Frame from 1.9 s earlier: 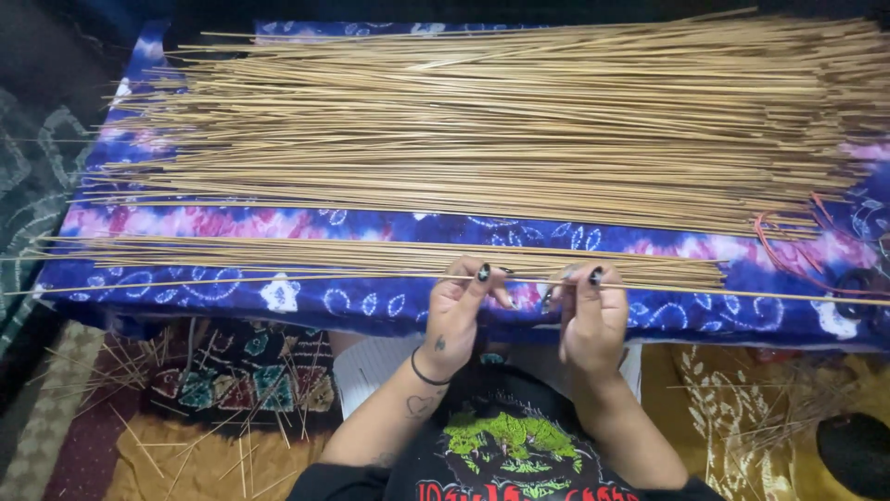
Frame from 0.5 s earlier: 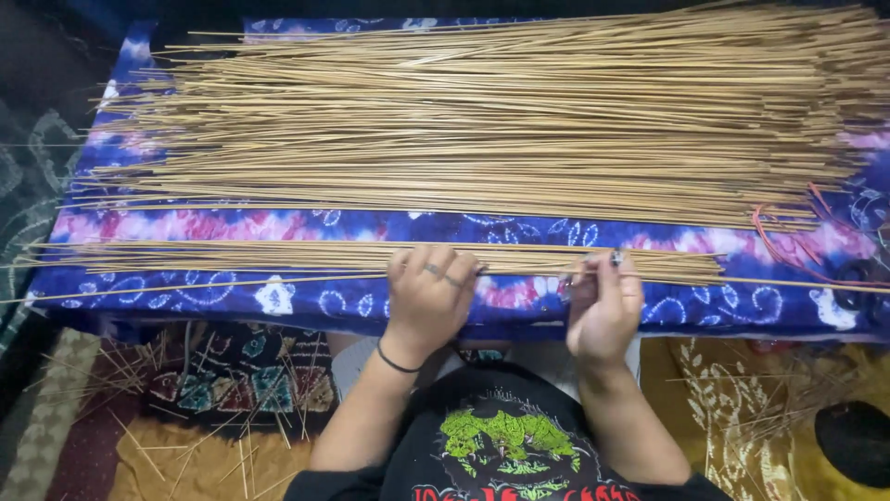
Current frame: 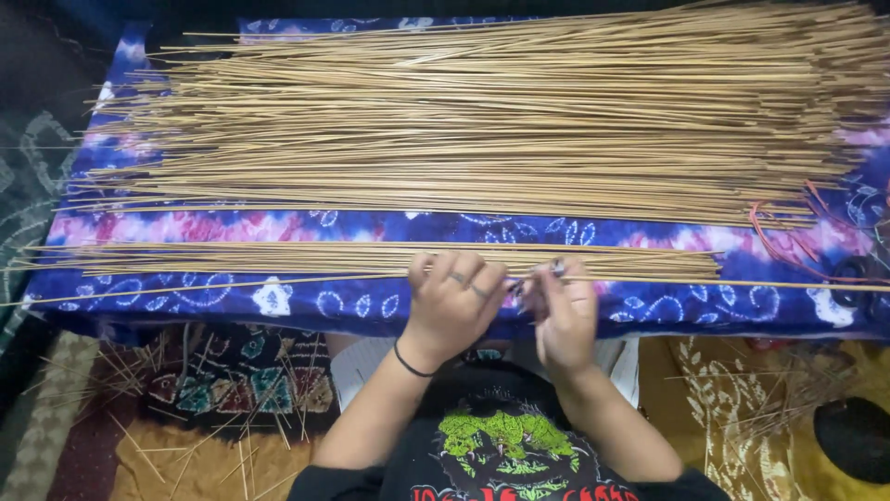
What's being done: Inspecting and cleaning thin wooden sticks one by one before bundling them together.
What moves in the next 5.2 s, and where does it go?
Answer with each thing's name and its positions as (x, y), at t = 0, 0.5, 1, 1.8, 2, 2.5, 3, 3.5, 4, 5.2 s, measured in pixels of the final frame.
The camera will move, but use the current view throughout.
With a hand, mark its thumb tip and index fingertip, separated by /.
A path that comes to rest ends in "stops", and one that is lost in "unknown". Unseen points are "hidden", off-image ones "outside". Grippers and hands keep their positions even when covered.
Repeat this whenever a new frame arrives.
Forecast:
thin wooden stick: (626, 278) (499, 265) (370, 277) (391, 258) hidden hidden hidden hidden hidden hidden
left hand: (506, 284)/(500, 277) (473, 268)/(473, 265) (513, 281)/(514, 276) (541, 253)/(544, 253) (543, 263)/(550, 250) (539, 262)/(551, 253) (469, 263)/(487, 255) (488, 270)/(491, 245) (493, 278)/(497, 250) (499, 268)/(508, 275)
right hand: (549, 266)/(544, 273) (607, 256)/(593, 260) (553, 263)/(543, 272) (652, 251)/(698, 246) (657, 250)/(706, 248) (667, 259)/(701, 245) (660, 269)/(672, 251) (641, 254)/(648, 237) (570, 160)/(570, 155) (542, 266)/(544, 266)

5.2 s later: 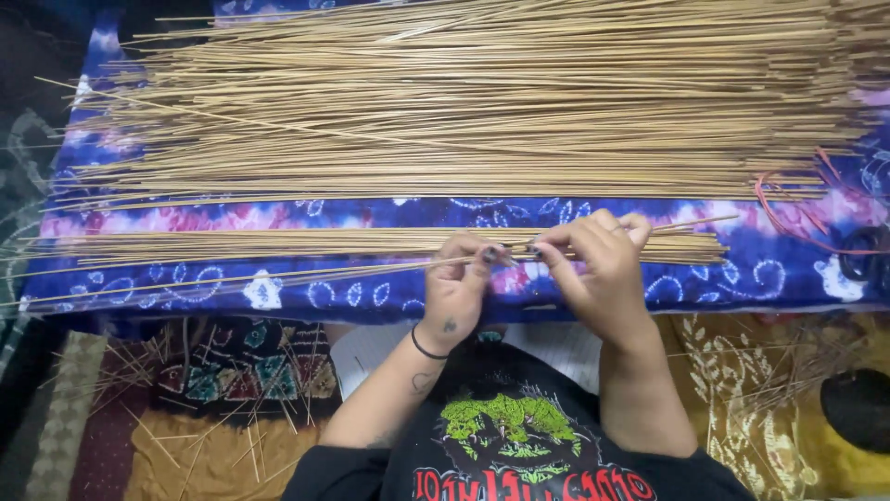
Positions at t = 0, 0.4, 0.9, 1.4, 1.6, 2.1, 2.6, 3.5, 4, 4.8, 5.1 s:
thin wooden stick: (369, 271) (271, 314) (247, 272) (265, 298) (270, 293) (375, 273) (516, 289) (607, 268) (647, 297) (651, 285) (645, 283)
left hand: (493, 249)/(502, 255) (519, 282)/(525, 277) (480, 269)/(495, 272) (510, 288)/(510, 269) (507, 279)/(527, 275) (494, 272)/(488, 263) (527, 292)/(521, 285) (487, 273)/(484, 265) (522, 290)/(517, 287) (505, 284)/(500, 280) (515, 292)/(512, 281)
right hand: (536, 245)/(539, 244) (529, 283)/(529, 274) (577, 283)/(561, 269) (635, 263)/(611, 266) (611, 273)/(575, 284) (648, 258)/(622, 266) (561, 276)/(542, 288) (670, 263)/(650, 267) (553, 285)/(536, 294) (544, 274)/(533, 279) (552, 273)/(543, 281)

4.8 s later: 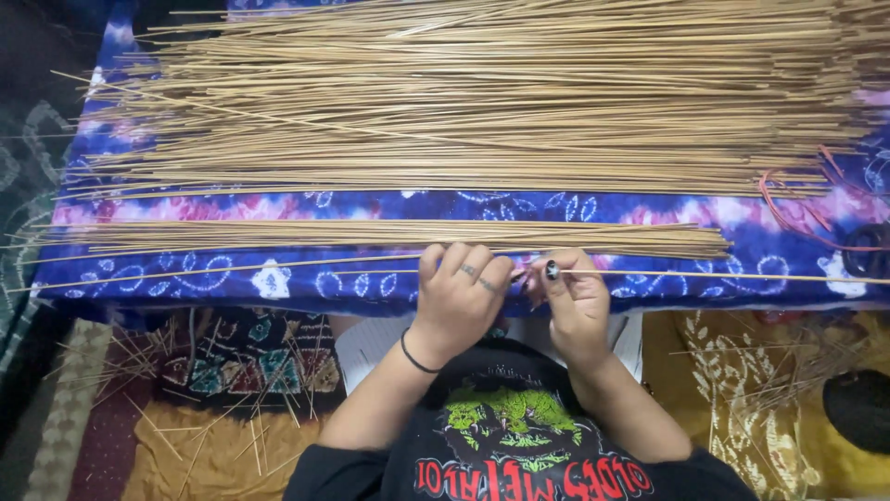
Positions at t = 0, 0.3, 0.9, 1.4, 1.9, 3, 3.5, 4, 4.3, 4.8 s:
thin wooden stick: (654, 274) (647, 272) (601, 269) (451, 253) (394, 240) hidden hidden hidden hidden hidden
thin wooden stick: (389, 135) (389, 135) (389, 135) (389, 135) (389, 135) (389, 135) (389, 135) (389, 135) (389, 135) (374, 125)
left hand: (509, 274)/(504, 270) (519, 280)/(516, 270) (519, 272)/(521, 261) (494, 251)/(490, 248) (522, 228)/(518, 231) (544, 249)/(569, 238) (541, 243)/(566, 231) (550, 252)/(555, 230) (527, 249)/(532, 217) (498, 251)/(497, 224)
right hand: (548, 264)/(537, 270) (555, 263)/(546, 272) (554, 258)/(549, 268) (607, 237)/(598, 239) (689, 223)/(710, 228) (681, 242)/(702, 219) (701, 242)/(712, 241) (679, 228)/(682, 225) (562, 173)/(561, 168) (554, 142)/(553, 136)

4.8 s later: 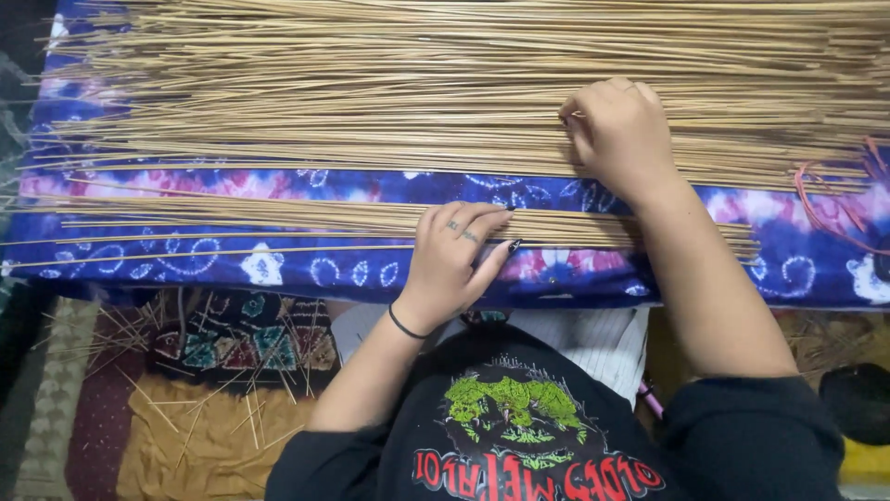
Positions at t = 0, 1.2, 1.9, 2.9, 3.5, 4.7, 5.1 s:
thin wooden stick: (375, 97) (394, 288) (293, 257) (272, 281) (340, 265) (526, 277) (602, 277)
left hand: (508, 246)/(509, 217) (509, 290)/(516, 282) (517, 276)/(518, 272) (509, 277)/(502, 268) (511, 276)/(507, 271) (531, 290)/(521, 279) (510, 279)/(499, 263)
right hand: (574, 124)/(574, 117) (547, 284)/(562, 284) (574, 278)/(585, 279) (661, 271)/(625, 266) (662, 258)/(638, 260) (601, 274)/(585, 278) (673, 276)/(654, 278)

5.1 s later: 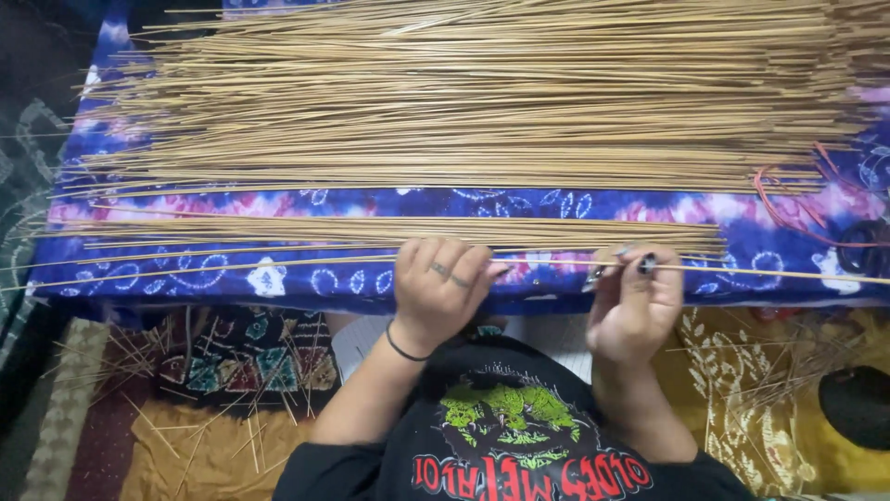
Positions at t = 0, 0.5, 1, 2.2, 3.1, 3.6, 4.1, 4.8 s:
thin wooden stick: (584, 263) (610, 266) (622, 261) (505, 258) (556, 263) (505, 262) (421, 260) (385, 245)
left hand: (498, 267)/(488, 254) (509, 267)/(497, 260) (499, 264)/(491, 264) (491, 259)/(478, 254) (495, 265)/(498, 260) (523, 271)/(522, 255) (489, 263)/(497, 259) (524, 223)/(528, 241)
right hand: (646, 256)/(630, 260) (589, 254)/(573, 265) (574, 251)/(560, 260) (606, 254)/(583, 263) (620, 252)/(593, 256) (573, 257)/(557, 263) (626, 252)/(615, 255) (656, 222)/(714, 213)

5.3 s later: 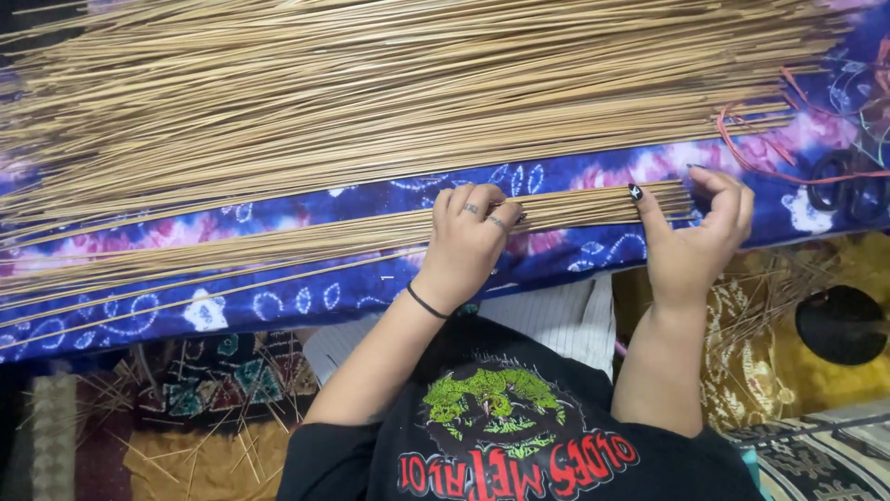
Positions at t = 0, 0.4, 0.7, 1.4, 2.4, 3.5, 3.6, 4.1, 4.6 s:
thin wooden stick: hidden hidden hidden hidden (251, 274) (201, 343) (227, 329) (322, 306) (462, 280)
left hand: (495, 207)/(510, 214) (516, 222)/(520, 211) (517, 245)/(514, 208) (450, 239)/(440, 212) (368, 254)/(407, 270) (462, 292)/(468, 284) (454, 293)/(447, 283) (454, 286)/(460, 272) (456, 285)/(457, 277)
right hand: (646, 192)/(692, 176) (645, 193)/(669, 171) (587, 153)/(597, 130) (545, 83)/(535, 78) (482, 266)/(483, 253) (565, 251)/(529, 275) (586, 240)/(551, 263) (571, 243)/(542, 259) (557, 252)/(535, 269)

